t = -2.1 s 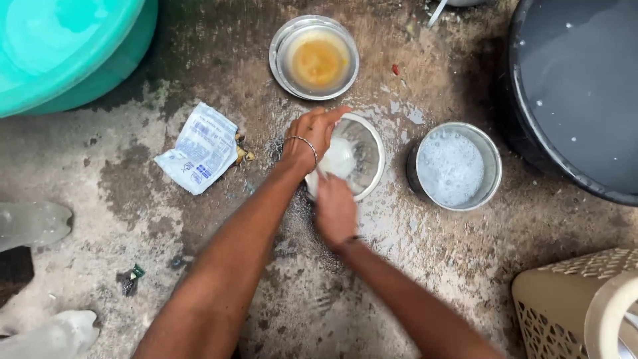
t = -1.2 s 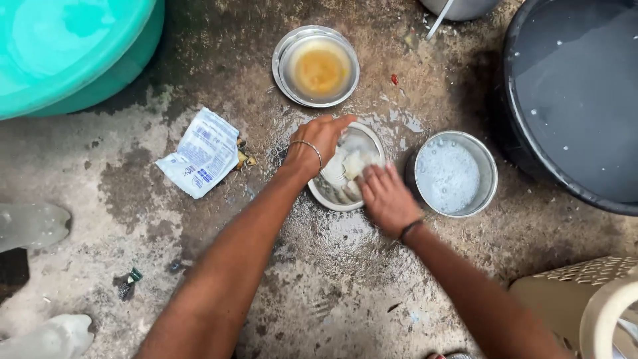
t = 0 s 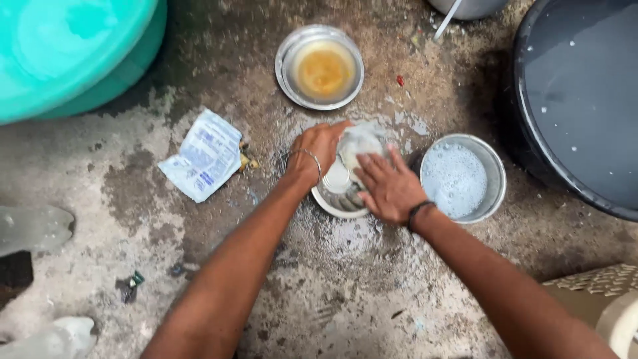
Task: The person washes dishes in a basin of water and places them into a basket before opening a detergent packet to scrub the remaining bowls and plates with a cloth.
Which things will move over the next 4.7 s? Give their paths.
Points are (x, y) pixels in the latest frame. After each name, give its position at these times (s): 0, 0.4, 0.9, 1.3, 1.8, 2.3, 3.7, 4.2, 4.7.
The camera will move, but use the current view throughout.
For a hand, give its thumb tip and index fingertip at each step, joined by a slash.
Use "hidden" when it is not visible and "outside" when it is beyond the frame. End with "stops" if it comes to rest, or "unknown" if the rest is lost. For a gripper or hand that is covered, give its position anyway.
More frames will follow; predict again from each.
fluted steel bowl: (349, 171) (348, 166) (349, 169) (348, 172) (380, 154) (406, 146) (400, 168) (359, 181) (356, 193)
off-white scrubbing cloth: (359, 152) (351, 149) (337, 176) (333, 183) (372, 181) (388, 170) (434, 172) (377, 191) (391, 158)
left hand: (331, 132)/(347, 118) (333, 131)/(347, 118) (331, 138)/(345, 119) (334, 142)/(339, 125) (353, 141)/(353, 136) (376, 136)/(373, 123) (377, 132)/(370, 153) (317, 145)/(329, 160) (308, 157)/(324, 189)
right hand: (358, 194)/(353, 164) (339, 184)/(343, 156) (323, 204)/(328, 180) (313, 222)/(331, 189) (382, 200)/(379, 182) (380, 189)/(383, 175) (478, 136)/(462, 138) (408, 120)/(381, 134) (463, 85)/(430, 112)

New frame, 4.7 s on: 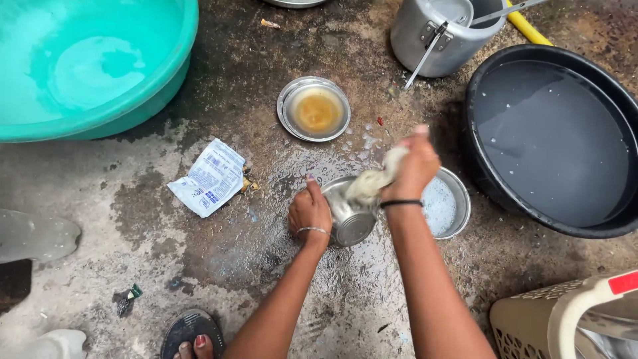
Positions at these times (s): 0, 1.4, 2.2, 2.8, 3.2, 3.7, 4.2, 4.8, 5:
fluted steel bowl: (347, 211) (345, 196) (345, 189) (346, 158) (361, 141) (360, 98) (365, 130) (360, 156) (356, 148)
off-white scrubbing cloth: (376, 179) hidden (346, 171) (376, 144) (388, 126) (393, 90) (383, 121) (381, 124) (380, 125)
left hand: (308, 179)/(320, 208) (328, 158)/(331, 180) (317, 150)/(325, 167) (297, 128)/(312, 142) (309, 116)/(331, 131) (311, 86)/(339, 91) (313, 119)/(338, 123) (313, 140)/(337, 141) (305, 139)/(331, 142)
right hand: (426, 127)/(404, 145) (347, 151)/(355, 157) (360, 134)/(358, 144) (390, 111)/(380, 128) (398, 90)/(395, 96) (413, 60)/(397, 62) (410, 81)/(394, 77) (350, 115)/(344, 102) (384, 91)/(367, 94)

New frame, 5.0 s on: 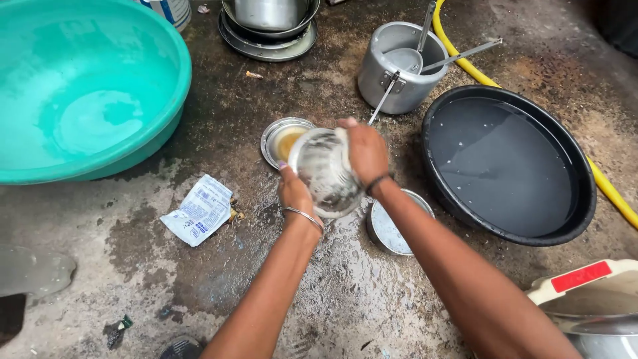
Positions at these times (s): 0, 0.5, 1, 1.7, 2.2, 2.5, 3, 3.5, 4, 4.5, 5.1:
fluted steel bowl: (326, 173) (323, 174) (331, 192) (334, 158) (336, 173) (336, 175) (344, 177) (331, 167) (337, 171) (328, 178) (326, 180)
off-white scrubbing cloth: (343, 152) (334, 161) (351, 161) (374, 160) (409, 136) (332, 175) (329, 174) (323, 177) (331, 163) (313, 205) (313, 208)
left hand: (281, 166)/(304, 168) (282, 171)/(303, 168) (299, 151)/(313, 167) (272, 148)/(302, 144) (319, 184)/(324, 175) (315, 165)/(312, 160) (317, 172)/(316, 165) (306, 156)/(302, 148) (313, 163)/(310, 152) (307, 175)/(306, 166) (302, 175)/(304, 170)
right hand: (344, 124)/(331, 127) (344, 135)/(343, 150) (341, 132)/(337, 147) (382, 122)/(373, 128) (447, 88)/(427, 102) (343, 149)/(353, 140) (330, 181)/(330, 178) (329, 187)/(328, 185) (333, 180)/(328, 166) (323, 211)/(316, 196) (324, 223)/(315, 204)

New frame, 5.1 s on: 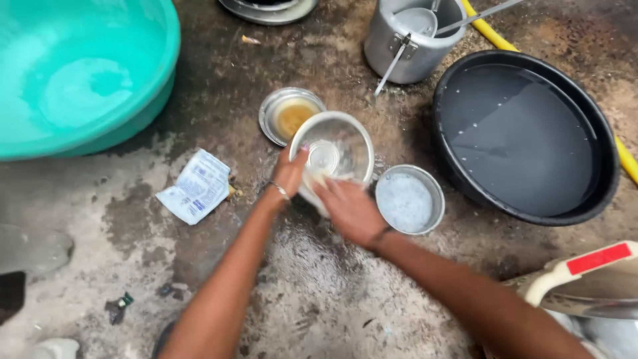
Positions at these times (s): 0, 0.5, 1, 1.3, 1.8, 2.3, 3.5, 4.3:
fluted steel bowl: (332, 157) (352, 169) (364, 158) (370, 159) (456, 143) (515, 135) (513, 116) (513, 116)
off-white scrubbing cloth: (319, 185) (344, 196) (332, 195) (362, 156) (410, 202) stops
left hand: (307, 151)/(309, 146) (327, 159)/(327, 142) (337, 158)/(336, 152) (339, 159)/(339, 130) (416, 152)/(419, 119) (475, 146)/(460, 128) (290, 150)/(282, 144) (273, 125)/(277, 121)
right hand: (330, 202)/(321, 182) (334, 214)/(328, 186) (345, 197)/(335, 180) (360, 214)/(355, 159) (446, 161)/(469, 157) (485, 157)/(491, 164) (319, 145)/(329, 143) (331, 137)/(337, 133)

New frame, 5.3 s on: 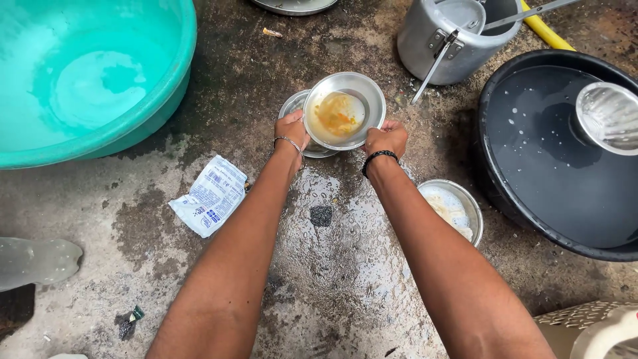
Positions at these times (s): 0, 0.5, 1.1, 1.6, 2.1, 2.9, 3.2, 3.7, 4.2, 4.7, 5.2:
shallow smooth steel bowl: (344, 111) (345, 107) (342, 103) (340, 98) (339, 96) (215, 161) (204, 157) (214, 140) (248, 136) (264, 146) (296, 162)
left hand: (303, 121)/(303, 111) (301, 118)/(304, 110) (299, 124)/(301, 109) (300, 130)/(298, 109) (300, 131)/(297, 110) (199, 175)/(216, 167) (209, 183)/(198, 173) (229, 201)/(225, 171) (224, 186)/(222, 181) (233, 191)/(222, 178) (275, 154)/(270, 147)
right hand: (371, 130)/(378, 126) (372, 126)/(382, 121) (370, 121)/(381, 115) (370, 116)/(379, 109) (369, 113)/(379, 108) (257, 151)/(261, 158) (249, 156)/(246, 145) (258, 146)/(262, 134) (290, 142)/(295, 131) (302, 146)/(306, 136) (330, 140)/(328, 132)

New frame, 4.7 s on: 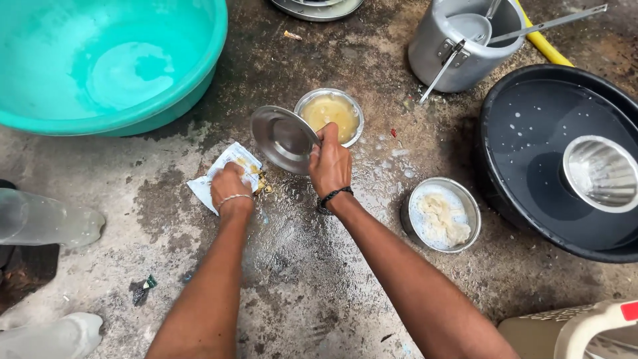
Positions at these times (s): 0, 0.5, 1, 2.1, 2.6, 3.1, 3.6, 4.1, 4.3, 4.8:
off-white scrubbing cloth: (443, 219) (443, 219) (441, 208) (371, 189) (378, 181) (366, 193) (377, 212) (369, 213) (369, 190) (360, 177)
shallow smooth steel bowl: (286, 141) (313, 158) (371, 154) (373, 189) (378, 187) (377, 188) (384, 215) (376, 213) (372, 198) (365, 190)
left hand: (248, 185)/(238, 171) (293, 150)/(289, 144) (347, 152)/(345, 140) (346, 178)/(346, 170) (348, 175)/(352, 169) (343, 177)/(349, 174) (361, 218)/(366, 195) (354, 215)/(358, 208) (352, 211)/(353, 196) (342, 175)/(349, 173)
right hand: (319, 145)/(324, 135) (345, 141)/(345, 133) (427, 231)/(422, 203) (385, 175)/(383, 174) (381, 181)/(385, 175) (369, 186)/(370, 179) (353, 183)/(349, 168) (356, 162)/(359, 160) (370, 159)/(370, 153) (358, 165)/(377, 143)

